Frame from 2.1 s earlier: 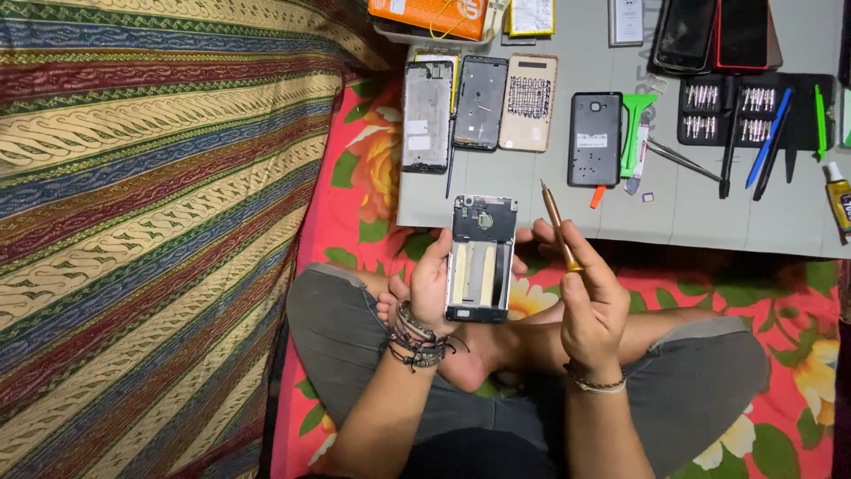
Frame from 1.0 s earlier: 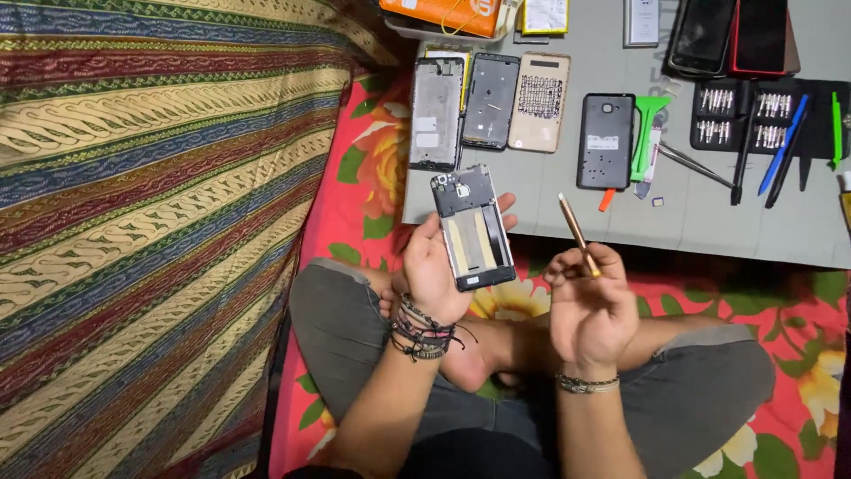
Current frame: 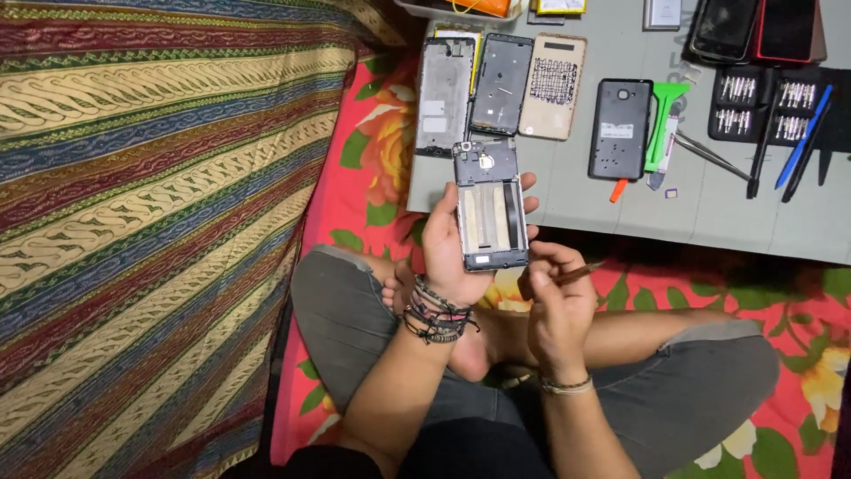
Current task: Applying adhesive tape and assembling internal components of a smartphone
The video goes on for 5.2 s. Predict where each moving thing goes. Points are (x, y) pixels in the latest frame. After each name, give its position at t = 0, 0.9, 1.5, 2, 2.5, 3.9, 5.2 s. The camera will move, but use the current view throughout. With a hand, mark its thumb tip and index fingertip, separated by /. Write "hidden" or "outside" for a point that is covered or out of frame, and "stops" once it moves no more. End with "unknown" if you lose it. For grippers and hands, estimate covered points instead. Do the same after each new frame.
opened white smartphone chassis: (491, 205) (497, 221) (499, 215) (498, 219) (497, 221) (495, 227) (492, 216)
copper precision screwdriver: (569, 275) (536, 298) (533, 294) (533, 298) (524, 302) (530, 306) (608, 222)
small black speaker cover: (496, 259) (491, 277) (498, 268) (498, 274) (498, 277) (499, 281) (577, 202)
left hand: (448, 179)/(497, 162) (462, 188)/(519, 195) (466, 193)/(513, 192) (462, 188)/(516, 188) (459, 201)/(513, 195) (460, 213)/(503, 199) (460, 193)/(500, 185)
right hand: (537, 274)/(539, 245) (503, 291)/(507, 273) (502, 280)/(503, 262) (503, 285)/(504, 269) (499, 288)/(497, 269) (497, 292)/(492, 277) (581, 201)/(584, 205)

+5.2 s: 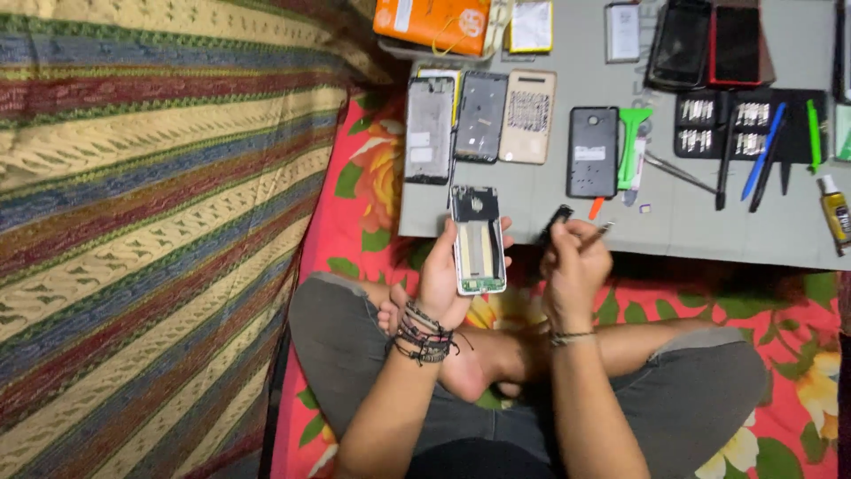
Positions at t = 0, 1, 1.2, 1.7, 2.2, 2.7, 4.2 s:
copper precision screwdriver: (588, 241) (543, 231) (539, 231) (550, 212) (540, 198) (532, 198) (546, 189)
small black speaker cover: (556, 224) (515, 191) stops
right hand: (561, 223)/(565, 226) (559, 223)/(534, 211) (548, 230)/(526, 213) (547, 226)/(559, 211) (527, 210)/(528, 202) (521, 217)/(523, 201) (521, 222)/(539, 192)

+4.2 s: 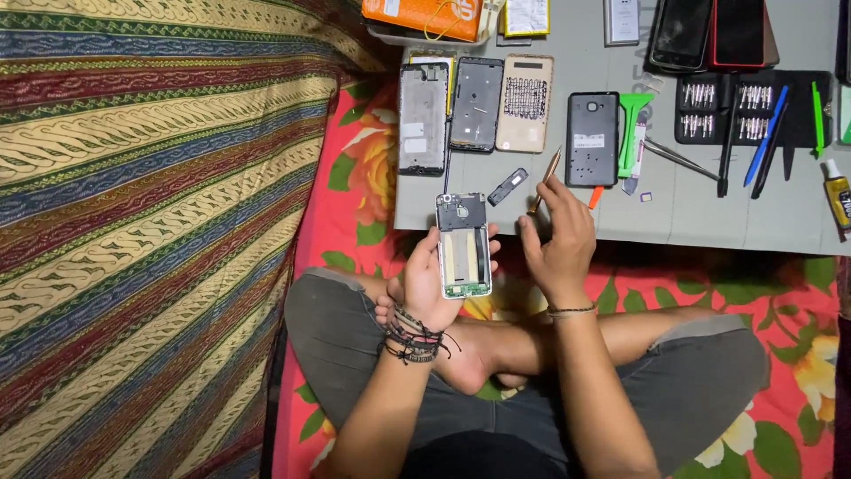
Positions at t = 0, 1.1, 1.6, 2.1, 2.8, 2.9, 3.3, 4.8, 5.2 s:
opened white smartphone chassis: (464, 245) (483, 280) (487, 279) (474, 287) (487, 284) (488, 286) (490, 288) (471, 283) (457, 277)
left hand: (432, 224)/(468, 215) (467, 250)/(488, 224) (480, 257)/(489, 225) (467, 254)/(487, 233) (479, 263)/(489, 224) (485, 267)/(493, 221) (488, 275)/(492, 220) (459, 252)/(486, 231) (437, 244)/(483, 212)
right hand: (519, 216)/(538, 186) (501, 259)/(497, 215) (505, 260)/(491, 210) (491, 263)/(492, 217) (493, 258)/(496, 223) (492, 264)/(499, 224) (494, 266)/(497, 231) (498, 265)/(502, 227) (515, 263)/(530, 225)

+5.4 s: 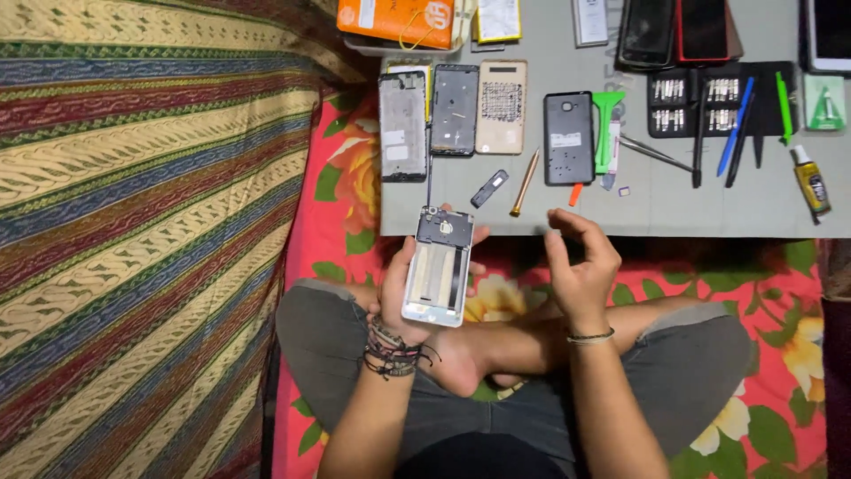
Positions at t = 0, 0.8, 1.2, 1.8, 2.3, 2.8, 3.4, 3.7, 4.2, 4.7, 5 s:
opened white smartphone chassis: (439, 266) (486, 255) (488, 251) (481, 251) (464, 247) (447, 245) (454, 247) (439, 249) (452, 255) (449, 258) (460, 260)
flat metal pry tool with white label: (612, 150) (612, 150) (614, 152) (629, 145) (527, 209) (521, 236) (527, 232) (501, 233) (508, 229) (513, 232) (517, 233)
left hand: (410, 237)/(449, 207) (464, 228)/(500, 216) (466, 224)/(502, 213) (455, 225)/(492, 213) (428, 217)/(452, 194) (414, 231)/(411, 185) (425, 238)/(407, 184) (418, 243)/(389, 191) (424, 243)/(422, 198) (421, 248)/(467, 238) (432, 253)/(483, 245)
right hand: (551, 231)/(555, 214) (609, 185)/(630, 163) (607, 177)/(623, 155) (622, 177)/(626, 163) (549, 230)/(528, 227) (521, 253)/(514, 240) (519, 248)/(512, 232) (499, 246)/(487, 225) (492, 239)/(489, 222) (497, 241)/(498, 221) (499, 244)/(496, 228)

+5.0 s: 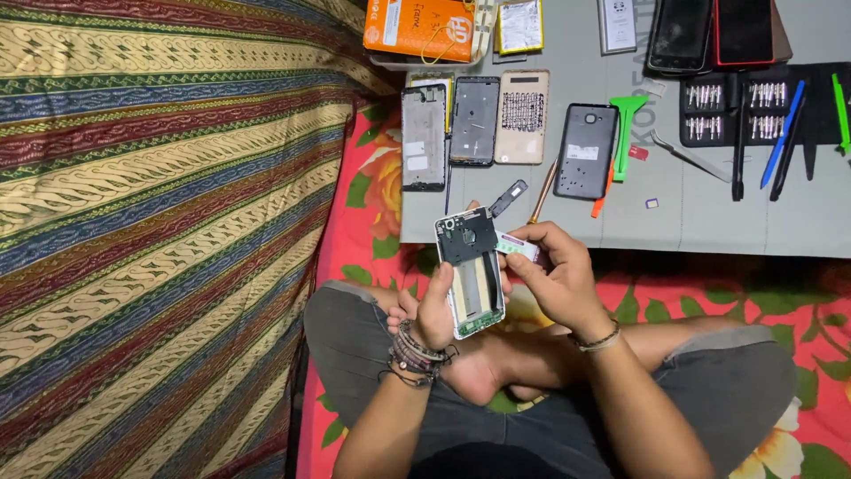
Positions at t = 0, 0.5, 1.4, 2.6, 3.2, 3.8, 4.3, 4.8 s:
opened white smartphone chassis: (471, 271) (471, 268) (472, 263) (474, 264) (468, 260) (473, 261) (458, 259) (434, 261)
flat metal pry tool with white label: (519, 247) (513, 255) (489, 279) (489, 275) (484, 282) (492, 264) (489, 259) (515, 244)
left hand: (443, 263)/(495, 257) (458, 272)/(407, 275) (458, 279)/(449, 257) (464, 272)/(463, 227) (463, 277)/(477, 231) (458, 272)/(470, 245) (447, 255)/(448, 235) (385, 241)/(445, 241)
right hand: (508, 256)/(506, 241) (504, 264)/(504, 246) (477, 287)/(485, 260) (482, 288)/(486, 256) (480, 291)/(478, 262) (482, 272)/(493, 255) (487, 270)/(497, 259) (516, 254)/(528, 244)

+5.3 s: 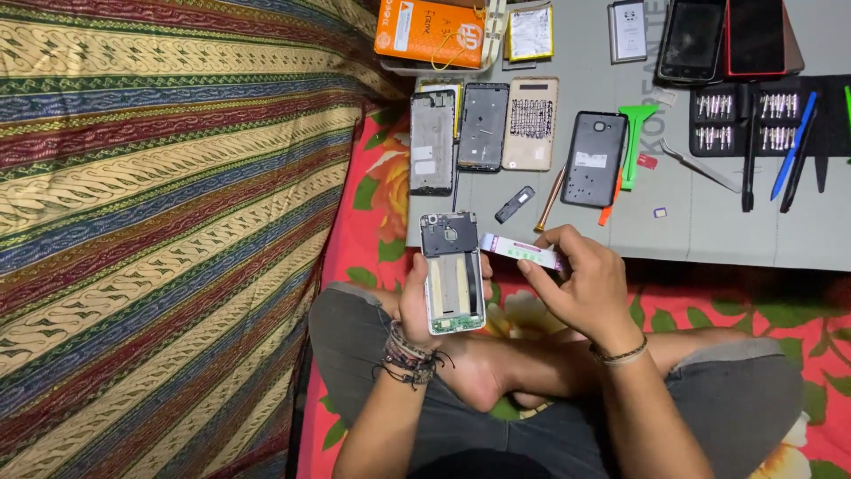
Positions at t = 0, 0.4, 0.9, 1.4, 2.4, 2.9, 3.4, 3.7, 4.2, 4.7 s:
opened white smartphone chassis: (452, 273) (453, 278) (458, 272) (468, 274) (485, 282) (479, 284) (477, 284) (462, 275) (457, 267) (466, 269)
flat metal pry tool with white label: (523, 251) (523, 258) (516, 255) (516, 259) (509, 278) (504, 280) (503, 283) (497, 277) (489, 285) (488, 285)
left hand: (411, 250)/(471, 258) (409, 251)/(479, 261) (415, 253)/(474, 254) (455, 288)/(411, 286) (476, 303)/(443, 231) (408, 296)/(457, 227) (410, 294)/(456, 227) (379, 264)/(437, 210) (384, 239)/(434, 193) (393, 255)/(431, 203)
right hand: (525, 262)/(540, 250) (524, 263)/(538, 253) (509, 260)/(522, 252) (502, 264)/(513, 258) (498, 284)/(507, 274) (492, 289)/(506, 281) (489, 293)/(508, 281) (493, 295)/(509, 283) (492, 303)/(507, 285) (488, 301)/(504, 284)

